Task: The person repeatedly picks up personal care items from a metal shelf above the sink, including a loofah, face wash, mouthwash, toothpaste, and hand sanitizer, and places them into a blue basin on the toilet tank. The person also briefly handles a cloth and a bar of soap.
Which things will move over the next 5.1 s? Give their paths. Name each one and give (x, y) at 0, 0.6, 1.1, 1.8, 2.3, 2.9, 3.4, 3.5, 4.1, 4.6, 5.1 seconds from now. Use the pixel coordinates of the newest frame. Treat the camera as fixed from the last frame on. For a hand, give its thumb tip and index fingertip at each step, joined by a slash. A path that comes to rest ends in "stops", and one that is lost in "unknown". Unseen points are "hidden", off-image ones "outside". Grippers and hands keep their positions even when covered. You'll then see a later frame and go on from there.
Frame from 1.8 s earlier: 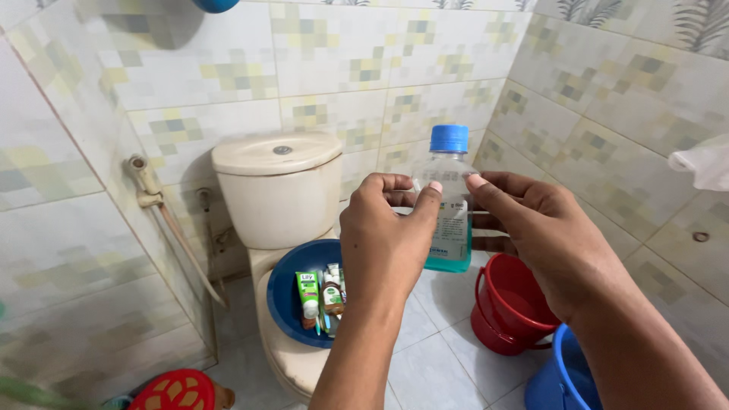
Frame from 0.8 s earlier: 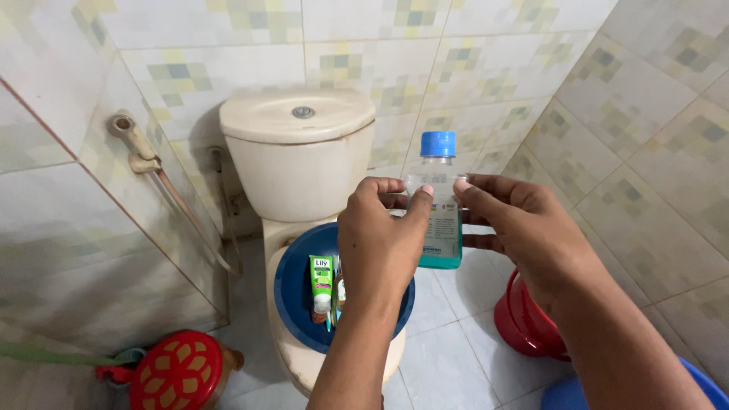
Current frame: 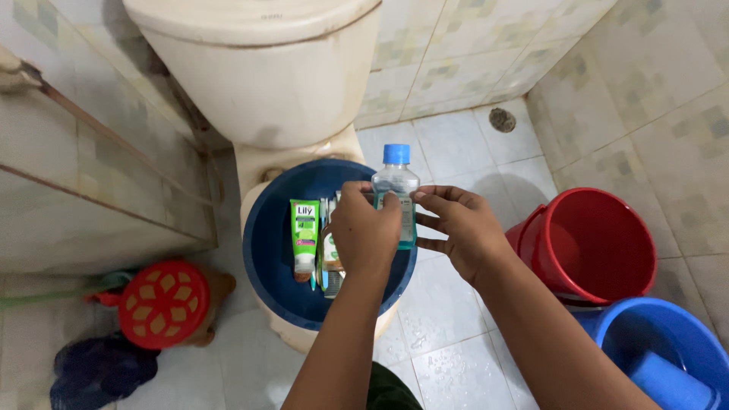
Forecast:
small mouthwash bottle with blue cap: (395, 199) (376, 214) (363, 235) (367, 242) stops
left hand: (392, 197)/(372, 192) (380, 223)/(364, 220) (372, 242)/(357, 244) (376, 253)/(363, 251) (375, 253)/(362, 253) (371, 259)/(361, 258) (372, 287)/(365, 279) (374, 291)/(368, 282) (442, 326)/(438, 292) unknown
right hand: (420, 195)/(415, 192) (390, 215)/(391, 214) (374, 238)/(379, 237) (376, 248)/(373, 250) (378, 250)/(379, 246) (386, 260)/(386, 256) (392, 289)/(389, 280) (394, 293)/(392, 282) (488, 331)/(472, 291) unknown

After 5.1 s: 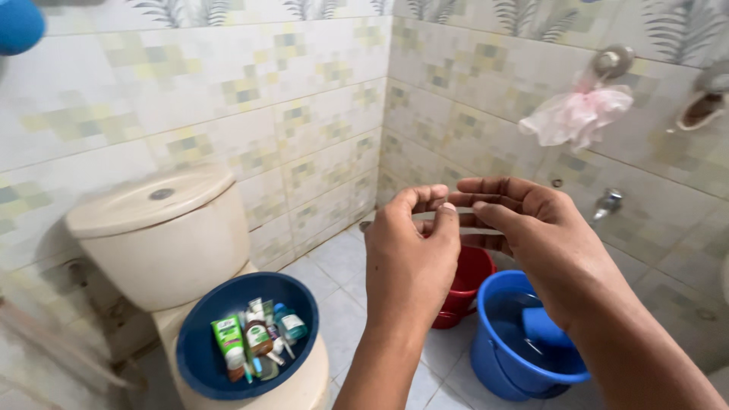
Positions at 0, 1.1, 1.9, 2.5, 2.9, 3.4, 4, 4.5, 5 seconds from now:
left hand: (449, 205)/(442, 190) outside outside outside outside outside outside outside outside
right hand: (477, 202)/(458, 192) outside outside outside outside outside outside outside outside

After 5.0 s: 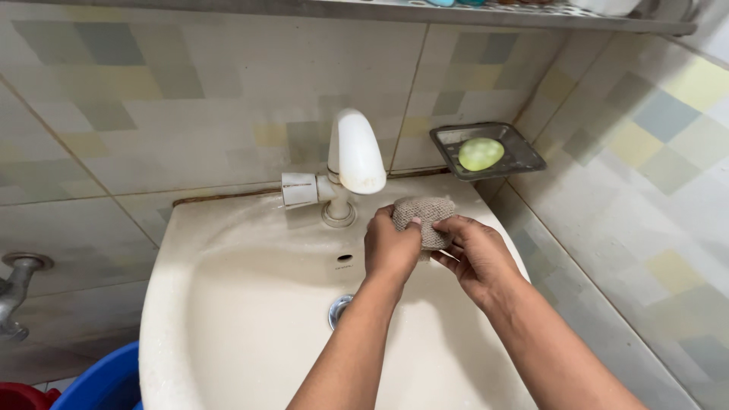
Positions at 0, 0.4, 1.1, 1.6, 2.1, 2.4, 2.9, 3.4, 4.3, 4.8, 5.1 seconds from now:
beige knitted scrub cloth: (425, 220) (433, 226) (485, 203) (554, 82) outside outside outside outside (567, 15) outside outside
left hand: (416, 218)/(392, 207) (428, 219)/(392, 218) (469, 210)/(429, 193) (441, 111)/(444, 147) outside outside outside outside outside (366, 262)/(363, 241) outside
right hand: (440, 223)/(439, 221) (458, 223)/(452, 223) (625, 171)/(462, 173) (581, 27)/outside outside outside outside outside outside (478, 312)/(480, 372) outside

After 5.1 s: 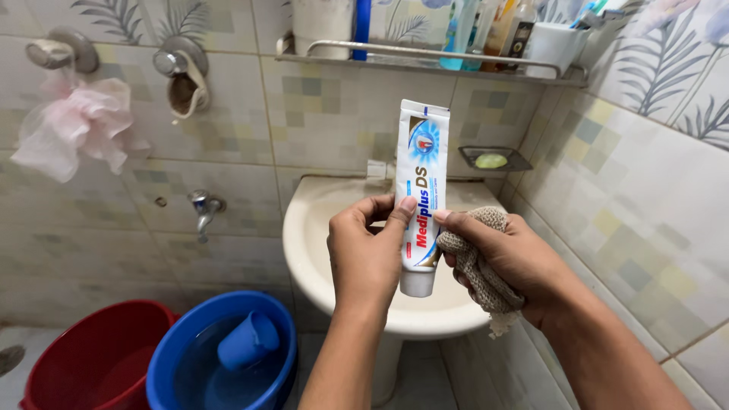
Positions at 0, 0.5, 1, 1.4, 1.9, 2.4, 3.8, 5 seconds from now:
beige knitted scrub cloth: (482, 262) (445, 309) (355, 337) outside outside hidden outside outside
white Mediplus DS toothpaste tube: (420, 196) (359, 256) (229, 331) outside outside hidden outside outside
left hand: (410, 199)/(405, 204) (354, 251)/(351, 252) (225, 317)/(236, 315) outside outside unknown
right hand: (442, 211)/(446, 244) (427, 221)/(401, 274) (300, 294)/(300, 300) (97, 396)/(120, 384) outside unknown

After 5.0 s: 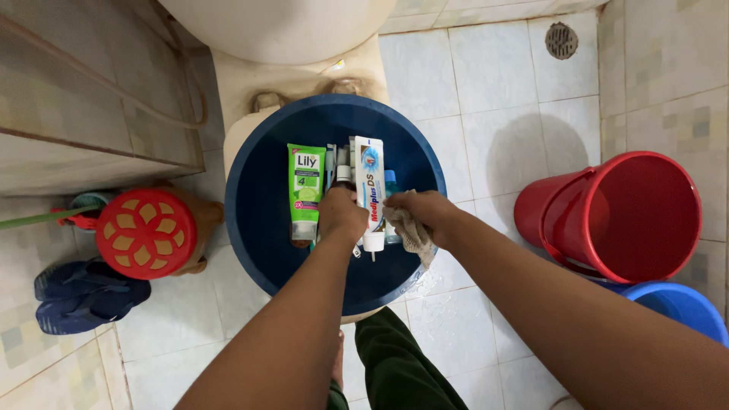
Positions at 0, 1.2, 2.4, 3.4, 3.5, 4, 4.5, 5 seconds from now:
beige knitted scrub cloth: (409, 225) (407, 236) (513, 404) hidden hidden hidden hidden hidden
left hand: (363, 211)/(361, 200) (370, 208)/(358, 197) (462, 329)/(457, 300) unknown
right hand: (387, 200)/(389, 211) (392, 199)/(390, 211) (530, 330)/(487, 325) unknown

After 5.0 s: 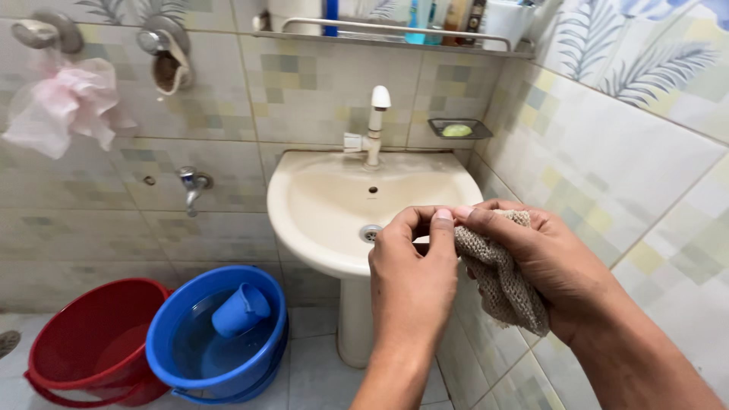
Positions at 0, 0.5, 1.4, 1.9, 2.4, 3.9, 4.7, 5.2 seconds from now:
beige knitted scrub cloth: (501, 271) (502, 245) (465, 75) (468, 16) (469, 20) outside (508, 88) (509, 178)
Dettol pump bottle with blue liquid: (419, 18) (419, 18) (419, 18) (419, 18) outside outside (458, 18) (462, 116)
left hand: (445, 208)/(449, 218) (438, 183)/(449, 194) (399, 9)/(408, 36) outside (459, 4)/outside outside (483, 56)/(450, 50) (482, 139)/(437, 121)
right hand: (474, 208)/(458, 230) (480, 189)/(472, 208) (458, 28)/(453, 52) outside (446, 7)/(453, 7) outside (479, 68)/(478, 58) (473, 158)/(479, 148)

